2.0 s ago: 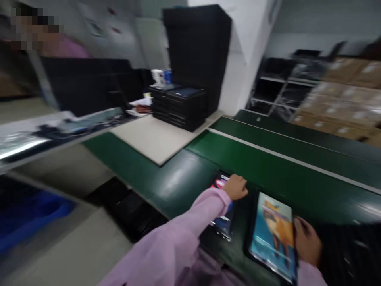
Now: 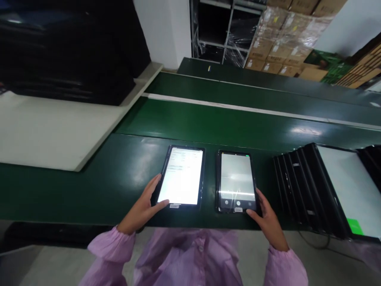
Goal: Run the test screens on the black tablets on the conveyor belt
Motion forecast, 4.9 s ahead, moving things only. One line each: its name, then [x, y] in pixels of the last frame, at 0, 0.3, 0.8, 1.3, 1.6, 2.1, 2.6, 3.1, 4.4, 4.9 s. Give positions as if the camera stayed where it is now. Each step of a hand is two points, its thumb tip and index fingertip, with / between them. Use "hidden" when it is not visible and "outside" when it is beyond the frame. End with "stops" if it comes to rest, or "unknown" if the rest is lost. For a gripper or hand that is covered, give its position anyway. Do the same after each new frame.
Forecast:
left hand: [167, 197]/[160, 173] [170, 187]/[161, 168] [170, 184]/[163, 168] [160, 165]/[162, 161] [161, 166]/[163, 162] [162, 167]/[164, 163] [162, 167]/[164, 162] [163, 167]/[164, 163] [164, 177]/[162, 166] [179, 197]/[179, 180]
right hand: [248, 207]/[255, 188] [247, 189]/[255, 179] [246, 187]/[255, 178] [248, 186]/[255, 177] [238, 181]/[254, 169] [244, 184]/[256, 175] [244, 182]/[256, 175] [259, 187]/[259, 182] [246, 189]/[255, 179] [230, 200]/[228, 187]

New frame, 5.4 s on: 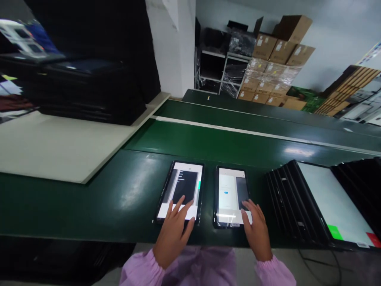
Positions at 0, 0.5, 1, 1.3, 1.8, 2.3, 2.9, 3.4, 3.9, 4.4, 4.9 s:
left hand: [191, 219]/[196, 202] [186, 214]/[188, 197] [176, 210]/[175, 195] [168, 207]/[165, 193] [171, 210]/[171, 196] [180, 208]/[182, 195] [177, 208]/[179, 195] [155, 198]/[152, 189] [159, 198]/[159, 191] [159, 195]/[159, 190] [172, 179]/[177, 171]
right hand: [241, 211]/[241, 203] [241, 212]/[240, 202] [243, 212]/[243, 202] [248, 211]/[247, 203] [235, 211]/[235, 201] [234, 214]/[234, 203] [244, 214]/[244, 204] [234, 234]/[229, 223] [231, 229]/[227, 216] [241, 219]/[239, 208] [254, 195]/[252, 194]

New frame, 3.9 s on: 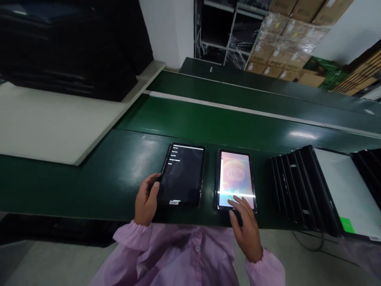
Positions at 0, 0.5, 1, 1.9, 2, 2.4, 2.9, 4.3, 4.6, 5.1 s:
left hand: [157, 182]/[158, 175] [158, 179]/[159, 173] [171, 163]/[176, 155] [238, 182]/[247, 175] [234, 181]/[244, 174] [215, 187]/[225, 178] [211, 188]/[220, 178] [162, 171]/[166, 165] [161, 173]/[166, 164] [166, 174]/[165, 165]
right hand: [232, 214]/[229, 202] [243, 205]/[241, 194] [258, 181]/[256, 180] [251, 179]/[248, 172] [250, 180]/[247, 174] [238, 190]/[233, 182] [245, 181]/[242, 173] [242, 173]/[243, 164] [260, 183]/[259, 179] [256, 186]/[254, 181]

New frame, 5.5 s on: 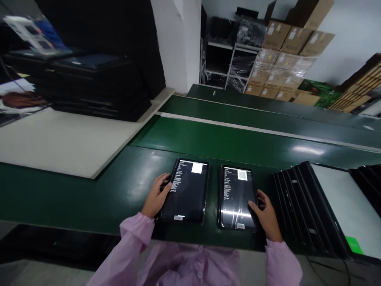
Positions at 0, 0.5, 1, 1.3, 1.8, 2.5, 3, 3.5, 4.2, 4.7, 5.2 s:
black tablet: [186, 191] [186, 191] [186, 191] [186, 191] [186, 191] [186, 191] [186, 191] [186, 191] [185, 191] [183, 198] [243, 201]
left hand: [172, 182]/[171, 174] [179, 164]/[181, 156] [183, 164]/[180, 154] [205, 183]/[203, 161] [179, 161]/[179, 155] [182, 164]/[180, 155] [177, 169]/[180, 157] [182, 172]/[181, 156] [177, 162]/[182, 155] [175, 161]/[181, 157] [223, 163]/[227, 161]
right hand: [252, 200]/[257, 190] [251, 175]/[252, 170] [252, 176]/[252, 170] [252, 176]/[252, 170] [249, 174]/[251, 169] [251, 175]/[252, 170] [247, 181]/[252, 171] [249, 178]/[253, 171] [192, 233]/[202, 204] [195, 234]/[203, 203] [252, 239]/[264, 212]

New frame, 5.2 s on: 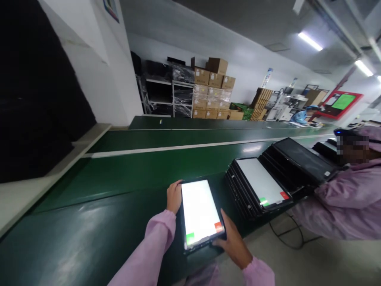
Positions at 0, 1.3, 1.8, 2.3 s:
black tablet: [201, 212] [202, 240] [198, 236] [255, 187]
left hand: [177, 185]/[182, 182] [175, 206]/[181, 203] [169, 207]/[176, 205] [220, 150]/[223, 149]
right hand: [218, 244]/[222, 212] outside/[216, 271] unknown

